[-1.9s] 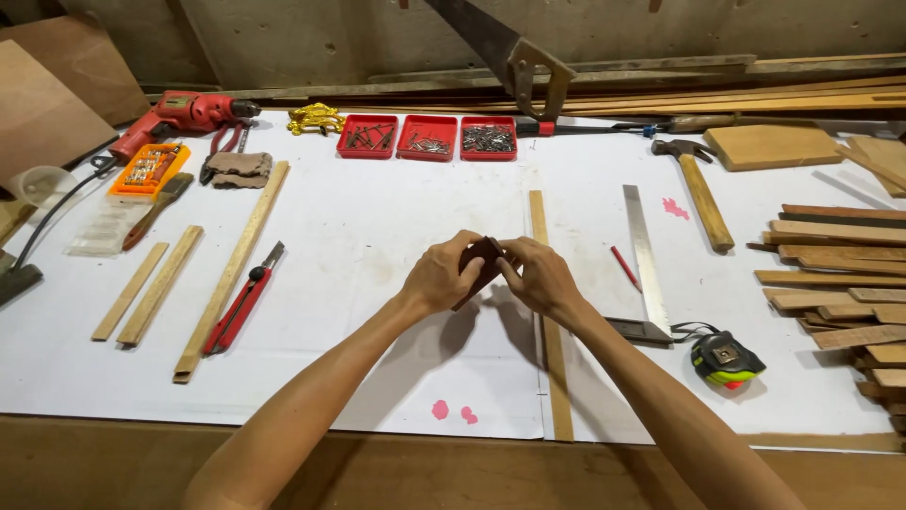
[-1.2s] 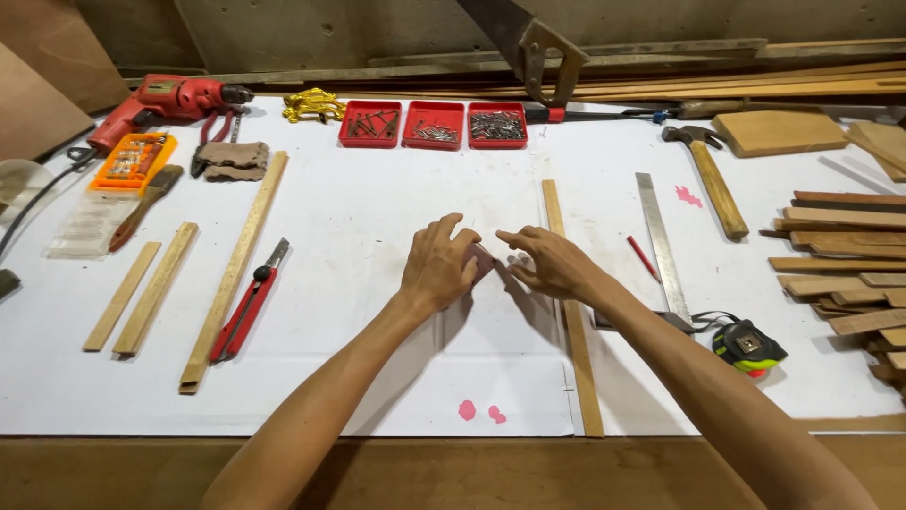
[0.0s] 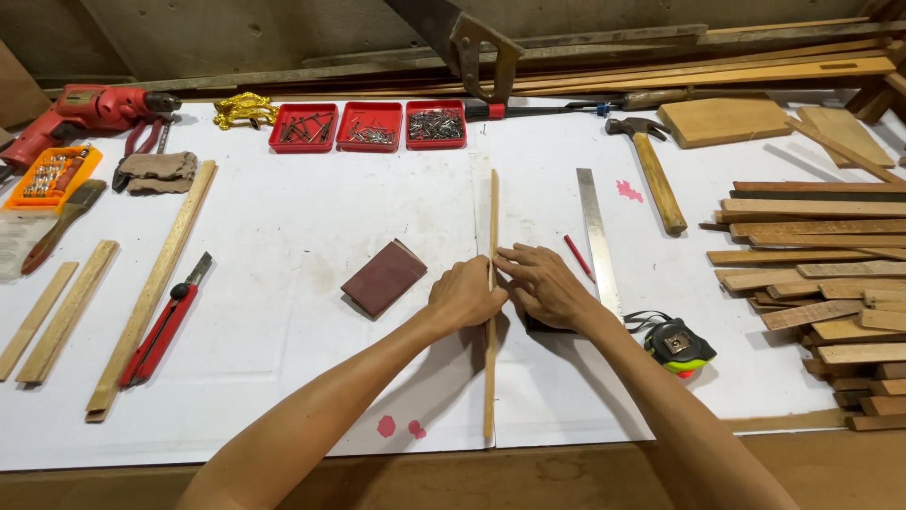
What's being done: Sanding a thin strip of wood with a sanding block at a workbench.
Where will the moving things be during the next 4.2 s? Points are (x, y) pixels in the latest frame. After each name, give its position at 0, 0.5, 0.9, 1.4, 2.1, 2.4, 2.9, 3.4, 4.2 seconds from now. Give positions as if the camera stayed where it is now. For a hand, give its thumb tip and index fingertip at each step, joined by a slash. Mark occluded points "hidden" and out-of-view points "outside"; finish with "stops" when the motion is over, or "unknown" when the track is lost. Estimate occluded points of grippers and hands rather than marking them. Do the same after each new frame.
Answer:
long pale wood strip: (491, 303) (444, 271) (356, 277) (204, 305) (105, 271) (122, 281) (137, 276) (147, 274) (122, 275)
left hand: (498, 297)/(485, 283) (458, 256)/(458, 260) (366, 276)/(367, 266) (220, 302)/(220, 292) (109, 260)/(112, 259) (137, 268)/(134, 243) (158, 266)/(152, 242) (168, 266)/(157, 260) (135, 259)/(135, 261)
right hand: (512, 289)/(496, 260) (489, 298)/(473, 259) (408, 299)/(374, 254) (273, 319)/(224, 277) (164, 292)/(104, 238) (148, 286)/(139, 237) (164, 287)/(155, 250) (164, 288)/(156, 251) (176, 285)/(160, 256)

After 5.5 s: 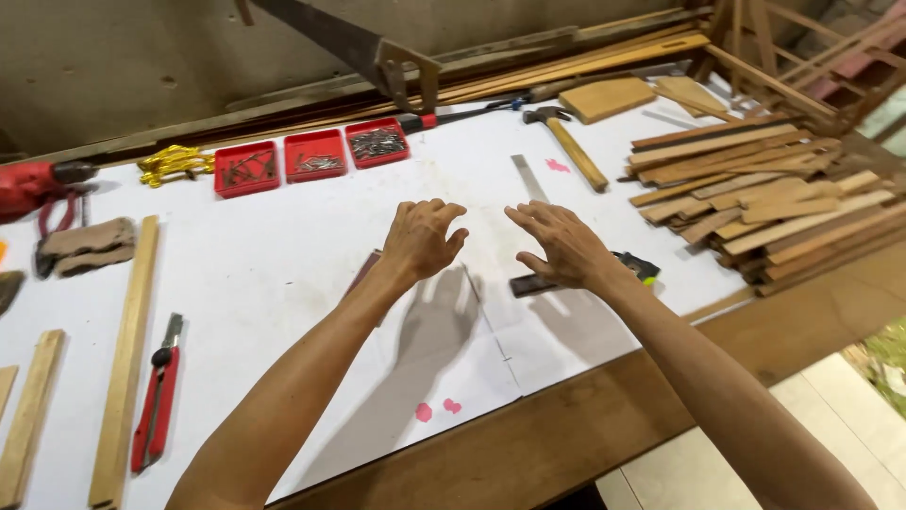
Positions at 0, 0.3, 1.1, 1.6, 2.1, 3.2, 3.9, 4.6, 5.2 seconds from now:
long reddish-brown wood strip: hidden hidden (742, 192) (742, 192) (742, 192) (742, 192) (763, 183) (801, 149) (729, 146)
left hand: (463, 235)/(460, 216) (574, 235)/(575, 219) (703, 254)/(704, 238) (730, 216)/(728, 196) (758, 192)/(753, 177) (725, 174)/(722, 174) (707, 197)/(703, 201) (753, 188)/(742, 184) (699, 201)/(687, 195)
right hand: (520, 258)/(508, 210) (629, 268)/(627, 215) (752, 286)/(763, 238) (791, 232)/(797, 188) (779, 199)/(779, 172) (780, 193)/(778, 180) (778, 191)/(776, 173) (801, 176)/(815, 149) (723, 181)/(737, 148)

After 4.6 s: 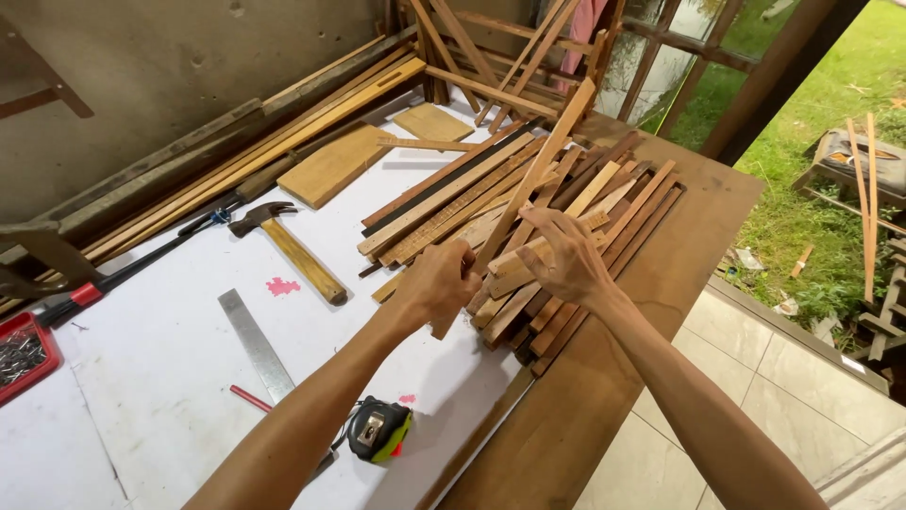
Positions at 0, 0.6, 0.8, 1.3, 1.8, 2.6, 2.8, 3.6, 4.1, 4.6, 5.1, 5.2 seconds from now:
long reddish-brown wood strip: (515, 207) (419, 261) (333, 303) (146, 441) outside outside outside outside outside outside outside outside
left hand: (478, 280)/(470, 275) (402, 355)/(390, 347) (330, 403)/(316, 399) outside/(150, 491) outside outside outside outside outside outside outside outside
right hand: (518, 249)/(522, 211) (428, 306)/(429, 258) (347, 352)/(341, 304) (164, 468)/(154, 418) outside outside outside outside outside outside outside/(173, 506) outside/(178, 498)

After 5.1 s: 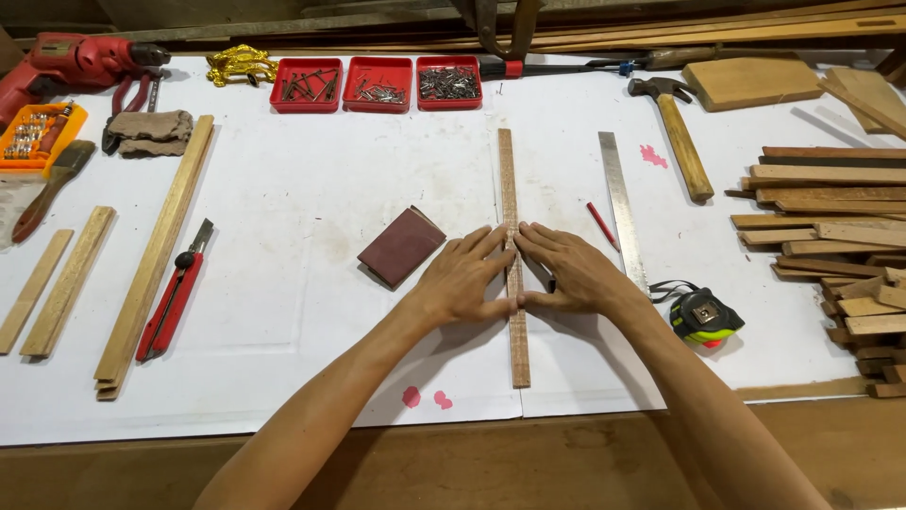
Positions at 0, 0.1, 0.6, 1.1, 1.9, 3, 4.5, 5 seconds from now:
dark red folded sandpaper block: (401, 246) (401, 246) (401, 246) (401, 246) (401, 250) (400, 244) (513, 133) (514, 111)
long reddish-brown wood strip: (512, 255) (514, 253) (514, 217) (512, 208) stops
left hand: (522, 307)/(508, 254) (519, 320)/(509, 248) (524, 270)/(509, 209) (520, 256)/(509, 198) (418, 247)/(416, 201) (397, 270)/(401, 232) (511, 143)/(522, 131) (509, 126)/(520, 111)
right hand: (516, 305)/(519, 234) (515, 301)/(519, 232) (515, 249)/(519, 195) (516, 241)/(518, 186) (443, 261)/(427, 198) (426, 232)/(435, 228) (529, 146)/(527, 137) (522, 123)/(528, 117)

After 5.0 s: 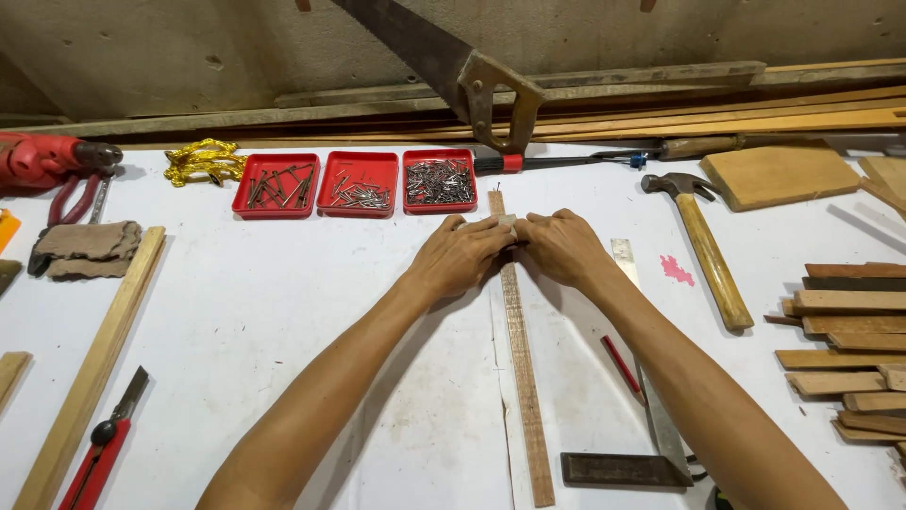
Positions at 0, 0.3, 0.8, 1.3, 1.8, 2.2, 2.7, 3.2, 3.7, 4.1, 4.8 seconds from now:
dark red folded sandpaper block: (507, 234) (507, 282) (517, 418) (513, 397) (502, 311) (497, 248) (494, 231) (496, 275) (506, 369) (519, 433) (501, 323)
long reddish-brown wood strip: (518, 343) (518, 343) (518, 343) (518, 343) (518, 343) (518, 343) (518, 343) (517, 399) (523, 445) (527, 445) (510, 347)
left hand: (500, 257)/(513, 239) (501, 319)/(515, 295) (497, 488)/(522, 445) (513, 463)/(515, 426) (508, 351)/(501, 326) (501, 273)/(498, 257) (495, 253)/(498, 238) (497, 308)/(499, 296) (509, 425)/(507, 397) outside/(528, 471) (508, 366)/(503, 342)
right hand: (515, 249)/(523, 240) (526, 299)/(521, 287) (549, 445)/(534, 432) (554, 427)/(541, 420) (526, 331)/(528, 336) (516, 260)/(515, 252) (508, 244)/(513, 247) (513, 294)/(515, 296) (535, 395)/(531, 396) (555, 478)/(538, 457) (524, 351)/(517, 342)

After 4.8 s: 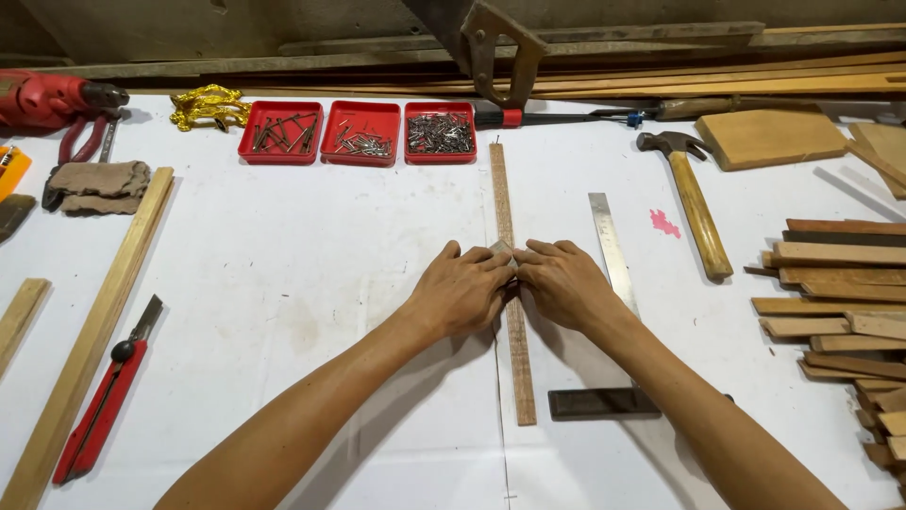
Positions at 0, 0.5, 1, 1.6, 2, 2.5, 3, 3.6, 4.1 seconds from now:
dark red folded sandpaper block: (504, 259) (501, 180) (499, 172) (498, 267) (510, 347) (509, 344) (504, 264) (499, 195) (497, 179)
long reddish-brown wood strip: (511, 283) (511, 283) (511, 283) (506, 369) (514, 360) (511, 347) (506, 285) stops
left hand: (510, 293)/(506, 273) (497, 201)/(504, 186) (489, 194)/(503, 175) (493, 301)/(505, 280) (514, 392)/(521, 362) (517, 392)/(516, 362) (502, 302)/(511, 275) (494, 224)/(507, 200) (492, 205)/(504, 179)
right hand: (525, 284)/(519, 277) (519, 200)/(514, 196) (515, 186)/(509, 187) (519, 286)/(509, 285) (551, 377)/(523, 355) (539, 366)/(525, 353) (530, 287)/(516, 274) (525, 214)/(514, 209) (511, 202)/(516, 192)

